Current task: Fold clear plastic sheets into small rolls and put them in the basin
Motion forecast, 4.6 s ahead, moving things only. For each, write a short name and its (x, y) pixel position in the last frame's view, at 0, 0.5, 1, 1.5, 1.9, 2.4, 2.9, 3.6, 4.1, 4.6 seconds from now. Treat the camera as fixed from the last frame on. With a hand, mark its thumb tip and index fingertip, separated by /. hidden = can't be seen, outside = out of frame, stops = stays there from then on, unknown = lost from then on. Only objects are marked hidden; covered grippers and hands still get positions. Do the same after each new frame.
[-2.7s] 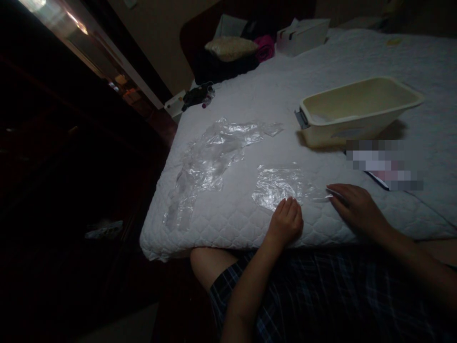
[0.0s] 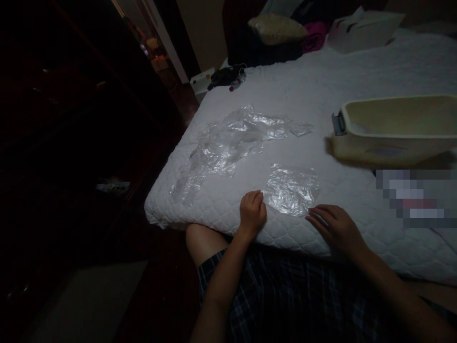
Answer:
left hand: (260, 202)/(264, 195) (267, 208)/(270, 204) (262, 177)/(264, 181) (271, 173)/(270, 174) (275, 171)/(270, 168) (276, 171)/(271, 168) (274, 171)/(270, 171) (270, 172)/(272, 173) stops
right hand: (311, 219)/(307, 212) (325, 213)/(316, 204) (312, 161)/(312, 166) (306, 168)/(307, 168) (307, 170)/(307, 167) (307, 171)/(307, 166) (310, 169)/(310, 168) (313, 171)/(310, 171) (315, 170)/(307, 168) (283, 188)/(279, 174)

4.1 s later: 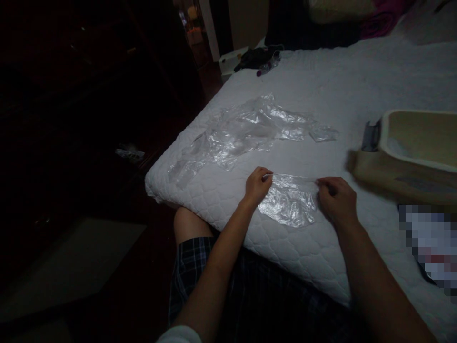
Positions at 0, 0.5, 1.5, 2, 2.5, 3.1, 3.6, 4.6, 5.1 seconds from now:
right hand: (323, 185)/(315, 181) (280, 195)/(281, 180) (315, 186)/(318, 186) (319, 185)/(321, 185) (320, 188)/(323, 186) (316, 188)/(319, 188) (317, 188)/(321, 183) unknown

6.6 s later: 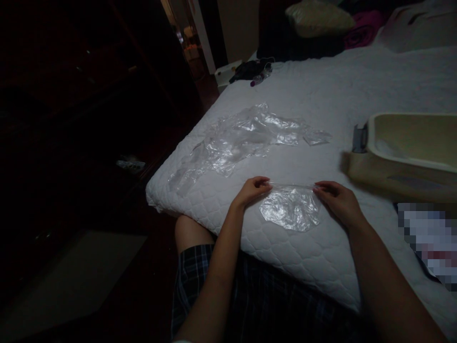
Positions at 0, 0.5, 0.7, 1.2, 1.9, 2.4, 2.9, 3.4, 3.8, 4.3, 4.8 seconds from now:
left hand: (274, 188)/(271, 182) (271, 188)/(269, 186) (270, 188)/(269, 186) (265, 192)/(270, 191) (262, 214)/(274, 205) (266, 221)/(276, 210) (267, 223)/(276, 208) (266, 225)/(275, 213) (264, 210)/(266, 208) (274, 201)/(272, 201) (274, 199)/(270, 194)
right hand: (312, 190)/(315, 186) (310, 193)/(314, 184) (311, 192)/(315, 190) (313, 194)/(315, 193) (319, 197)/(311, 188) (284, 227)/(283, 203) (290, 219)/(293, 197) (298, 219)/(298, 203) (323, 199)/(327, 194) (312, 203)/(318, 197) (310, 204)/(312, 204)

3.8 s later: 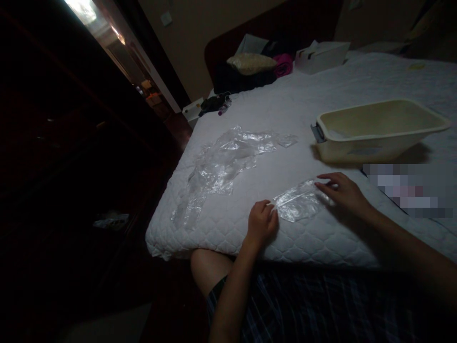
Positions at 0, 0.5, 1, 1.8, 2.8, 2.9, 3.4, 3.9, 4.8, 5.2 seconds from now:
small clear plastic sheet: (298, 201) (299, 202) (295, 202) (294, 203) (295, 208) (297, 207) (295, 210) (298, 205) (289, 203) (287, 204)
left hand: (275, 211)/(276, 209) (279, 201)/(277, 201) (279, 198)/(273, 196) (276, 201)/(273, 199) (278, 218)/(281, 204) (285, 225)/(286, 208) (287, 231)/(285, 215) (286, 230)/(282, 212) (283, 229)/(273, 211) (282, 234)/(279, 220)
right hand: (315, 184)/(316, 180) (308, 191)/(310, 184) (307, 192)/(308, 192) (309, 195)/(309, 193) (286, 226)/(283, 205) (287, 227)/(283, 205) (306, 222)/(302, 202) (307, 212)/(307, 194) (285, 219)/(278, 209) (298, 208)/(286, 209)

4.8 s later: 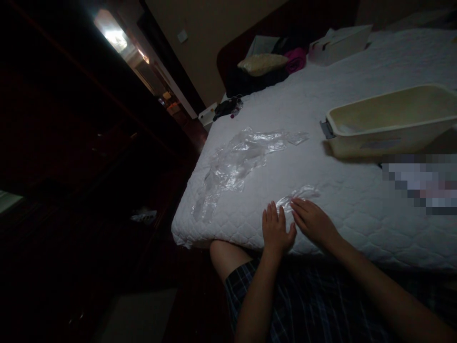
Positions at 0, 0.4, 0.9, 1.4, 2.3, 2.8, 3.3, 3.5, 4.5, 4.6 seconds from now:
small clear plastic sheet: (297, 198) (296, 199) (298, 203) (294, 200) (293, 207) (291, 205) (290, 195) (289, 196) (292, 201) (292, 201)
left hand: (292, 224)/(281, 206) (291, 228)/(288, 215) (290, 211)/(295, 207) (289, 211)/(292, 204) (285, 210)/(288, 204) (286, 210)/(286, 204) (285, 202)/(285, 205) (286, 202)/(285, 205) (286, 202)/(287, 209) (286, 202)/(287, 209)
right hand: (294, 213)/(287, 204) (307, 203)/(295, 204) (310, 205)/(299, 207) (306, 204)/(294, 199) (302, 205)/(292, 199) (300, 204)/(294, 202) (298, 201)/(296, 202) (297, 200)/(296, 198) (297, 201)/(301, 200) (297, 201)/(301, 200)

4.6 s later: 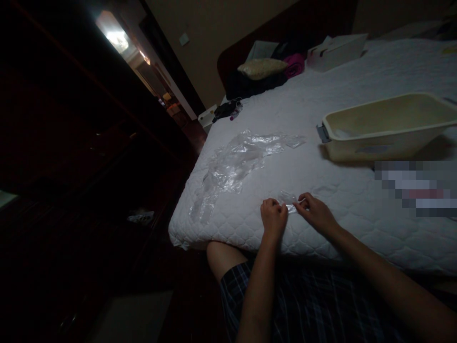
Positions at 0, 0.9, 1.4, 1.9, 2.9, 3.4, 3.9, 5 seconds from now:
small clear plastic sheet: (289, 204) (291, 201) (292, 203) (298, 202) (311, 199) (368, 139) (351, 133) (337, 144)
left hand: (284, 205)/(284, 211) (290, 208)/(291, 205) (291, 211)/(289, 202) unknown
right hand: (295, 204)/(298, 203) (303, 208)/(294, 199) (301, 204)/(296, 201) (305, 198)/(302, 195) (312, 191)/(315, 196) (375, 130)/(381, 132) (354, 125)/(355, 119) (340, 150)/(331, 146)

